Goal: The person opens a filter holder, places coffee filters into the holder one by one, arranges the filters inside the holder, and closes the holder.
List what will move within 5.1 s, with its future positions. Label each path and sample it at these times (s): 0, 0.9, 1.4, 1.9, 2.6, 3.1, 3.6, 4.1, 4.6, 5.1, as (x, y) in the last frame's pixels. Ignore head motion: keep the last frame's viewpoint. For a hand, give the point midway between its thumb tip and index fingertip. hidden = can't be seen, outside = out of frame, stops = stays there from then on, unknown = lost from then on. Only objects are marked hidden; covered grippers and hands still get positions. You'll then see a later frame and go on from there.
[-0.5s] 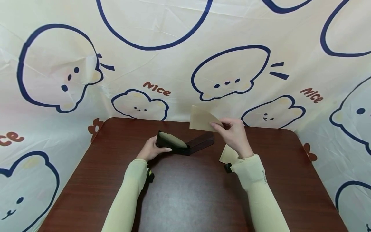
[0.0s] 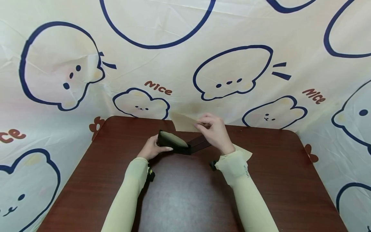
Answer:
brown paper coffee filter: (185, 123) (175, 130) (172, 135) (171, 136) (172, 138) (172, 138) (172, 137) (172, 138) (172, 138) hidden
right hand: (189, 125) (179, 130) (176, 134) (175, 138) (175, 141) (175, 140) (175, 137) (175, 138) (174, 138) (180, 132)

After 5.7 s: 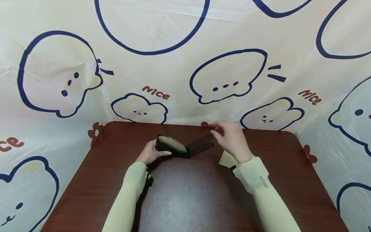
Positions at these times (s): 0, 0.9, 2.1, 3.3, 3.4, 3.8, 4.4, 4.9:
brown paper coffee filter: (228, 159) (232, 157) (232, 157) (232, 153) (232, 152) (233, 150) (239, 141) (247, 142)
right hand: (208, 129) (227, 156) (228, 160) (229, 158) (229, 158) (233, 152) (241, 140) (247, 141)

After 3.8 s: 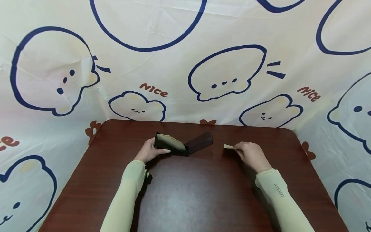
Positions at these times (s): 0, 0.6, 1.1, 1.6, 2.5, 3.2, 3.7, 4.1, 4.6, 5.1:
brown paper coffee filter: (232, 148) (238, 138) (246, 140) (239, 135) (215, 125) (199, 125) (182, 128) (175, 132) (169, 136) (167, 138)
right hand: (231, 150) (240, 138) (246, 139) (240, 134) (216, 123) (200, 124) (183, 128) (175, 131) (169, 135) (168, 139)

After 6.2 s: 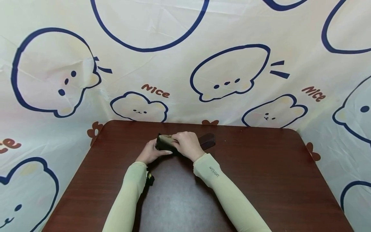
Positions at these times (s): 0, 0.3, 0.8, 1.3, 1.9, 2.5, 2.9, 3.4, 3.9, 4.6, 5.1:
right hand: (167, 143) (167, 143) (167, 144) (166, 142) (168, 141) (174, 137) (181, 136) (194, 131) (201, 137) (202, 139) (196, 136)

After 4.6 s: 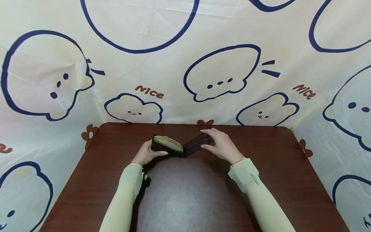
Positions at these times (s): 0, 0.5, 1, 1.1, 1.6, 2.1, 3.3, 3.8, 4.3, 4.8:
right hand: (197, 138) (191, 136) (182, 134) (180, 133) (171, 134) (161, 136) (155, 137) stops

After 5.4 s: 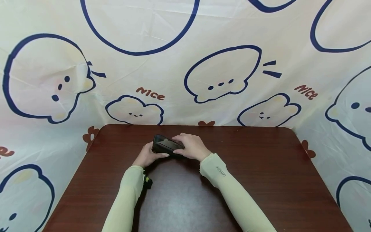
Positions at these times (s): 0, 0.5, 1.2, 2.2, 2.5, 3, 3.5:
black filter holder with translucent hinged lid: (169, 146) (169, 147) (171, 147) (193, 147) (196, 149) stops
left hand: (163, 150) (163, 151) (158, 147) (182, 144) (188, 146) (192, 148) (192, 149)
right hand: (169, 146) (176, 150) (178, 151) (193, 153) (195, 154) stops

